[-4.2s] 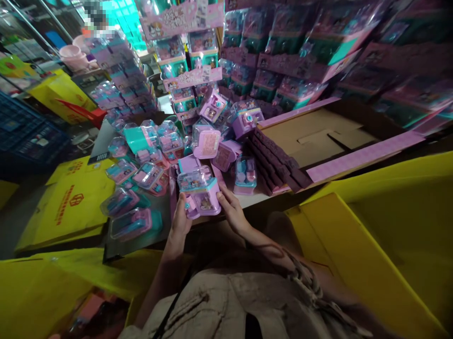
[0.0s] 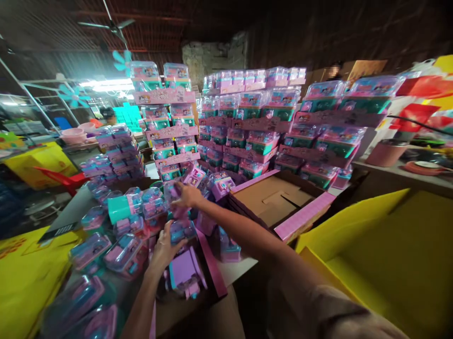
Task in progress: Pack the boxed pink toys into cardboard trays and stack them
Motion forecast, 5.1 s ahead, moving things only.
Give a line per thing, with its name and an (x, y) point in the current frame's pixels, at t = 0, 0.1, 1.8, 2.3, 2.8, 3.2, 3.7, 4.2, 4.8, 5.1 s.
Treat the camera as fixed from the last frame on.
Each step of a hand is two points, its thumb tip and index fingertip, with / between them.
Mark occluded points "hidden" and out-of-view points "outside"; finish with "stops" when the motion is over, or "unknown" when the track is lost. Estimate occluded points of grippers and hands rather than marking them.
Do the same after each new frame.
purple toy house box with clear lid: (185, 271) (185, 271) (185, 271) (185, 271) (173, 271) (187, 261) (190, 275) (160, 222) (159, 246) (160, 249)
purple toy house box with clear lid: (176, 195) (180, 186) (238, 178) stops
purple toy house box with clear lid: (181, 231) (181, 233) (185, 220) (185, 225) (171, 242) stops
left hand: (183, 237)/(172, 221) (182, 237)/(172, 221) (186, 230)/(177, 211) (191, 229)/(176, 212) (147, 266)/(144, 252) (178, 276)/(178, 256) (183, 302)/(175, 262) (154, 266)/(150, 264) (150, 277)/(153, 275) (148, 277)/(154, 276)
right hand: (172, 206)/(175, 182) (179, 196)/(181, 172) (202, 241)/(197, 239) (206, 248)/(199, 241) (183, 287)/(174, 253) (185, 268)/(187, 243) (195, 296)/(180, 255) (158, 231)/(170, 209) (162, 255)/(141, 235) (167, 253)/(145, 236)

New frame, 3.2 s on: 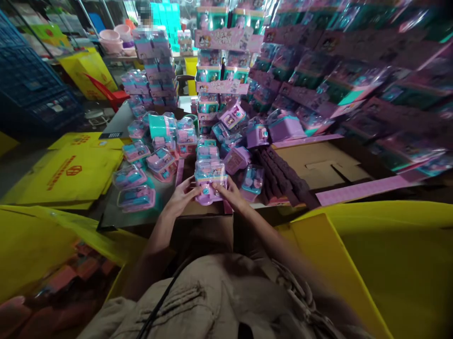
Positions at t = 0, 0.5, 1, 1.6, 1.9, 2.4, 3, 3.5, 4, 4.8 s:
purple toy house box with clear lid: (210, 182) (208, 193) (191, 144) (185, 165) (185, 168) (186, 168) (185, 169) (187, 171) (188, 173) (194, 173)
purple toy house box with clear lid: (207, 152) (207, 152) (207, 152) (207, 152) (207, 152) (207, 152) (207, 152) (207, 152) (207, 152) (214, 173)
cardboard tray with pink edges: (204, 195) (204, 195) (203, 192) (206, 199) (207, 200) (208, 202) (206, 203) (209, 206) (211, 210) (209, 204)
left hand: (205, 186)/(204, 176) (203, 204)/(200, 181) (182, 179)/(179, 177) (178, 185)/(179, 184) (177, 184)/(180, 186) (177, 185)/(180, 186) (177, 186)/(181, 179) (179, 188)/(181, 185) (178, 190)/(181, 182) (193, 181)/(194, 155)
right hand: (211, 183)/(213, 170) (211, 205)/(206, 176) (193, 149)/(205, 135) (190, 172)/(176, 152) (193, 172)/(178, 155) (193, 175)/(177, 157) (193, 176)/(176, 159) (191, 180)/(177, 162) (192, 181)/(180, 163) (218, 178)/(206, 154)

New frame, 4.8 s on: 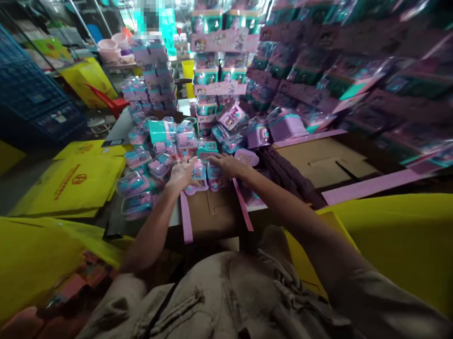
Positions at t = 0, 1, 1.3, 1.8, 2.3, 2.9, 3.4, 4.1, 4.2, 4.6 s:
purple toy house box with clear lid: (196, 176) (192, 178) (192, 179) (190, 178) (192, 178) (191, 175) stops
cardboard tray with pink edges: (213, 207) (206, 208) (205, 208) (204, 208) (202, 207) (200, 208) (205, 204) stops
left hand: (196, 184)/(196, 158) (208, 176)/(213, 158) (209, 178)/(213, 160) (207, 176)/(210, 157) (211, 174)/(215, 157) (205, 174)/(206, 149) (184, 181)/(185, 159) (183, 181)/(186, 158) (185, 180)/(190, 156) (183, 181)/(190, 155)
right hand: (221, 180)/(207, 157) (227, 186)/(227, 175) (235, 189)/(229, 178) (231, 189)/(228, 177) (231, 184)/(228, 179) (230, 204)/(233, 190) (210, 178)/(200, 155) (215, 175)/(202, 155) stops

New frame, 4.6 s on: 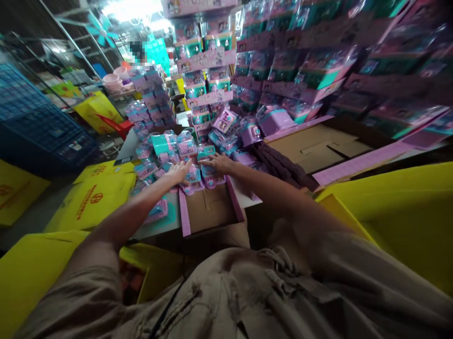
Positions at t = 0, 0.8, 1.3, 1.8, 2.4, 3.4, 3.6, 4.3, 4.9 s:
pink toy house box with clear lid: (187, 147) (187, 147) (187, 147) (187, 147) (187, 147) (185, 147) (186, 149) (202, 151) (223, 180)
left hand: (188, 185)/(191, 162) (183, 208)/(182, 203) (194, 178)/(195, 159) (195, 183)/(190, 163) (186, 198)/(185, 196) (188, 152)/(188, 143) (189, 155)/(189, 143) (195, 135)/(191, 125) (206, 173)/(219, 175)
right hand: (215, 176)/(201, 162) (238, 195)/(234, 184) (207, 170)/(201, 159) (212, 170)/(210, 155) (235, 197)/(236, 181) (218, 172)/(214, 168) (223, 174)/(217, 167) (216, 166)/(221, 142) (226, 207)/(239, 174)

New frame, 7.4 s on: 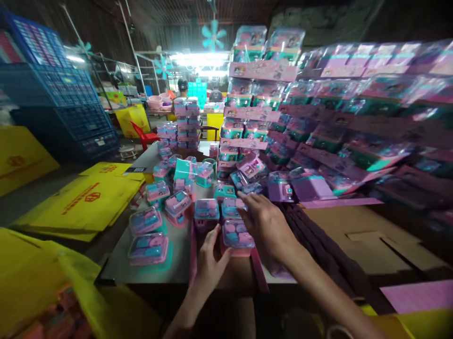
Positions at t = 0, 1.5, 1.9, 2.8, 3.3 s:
pink toy house box with clear lid: hidden (230, 211) (246, 247) (204, 235) (206, 235)
left hand: (228, 249)/(221, 227) (212, 231)/(209, 213) (224, 256)/(223, 224) (191, 253)/(193, 253) (190, 253)/(193, 251)
right hand: (238, 210)/(231, 197) (248, 213)/(254, 198) (281, 266)/(271, 225) (208, 253)/(207, 220) (200, 252)/(196, 222)

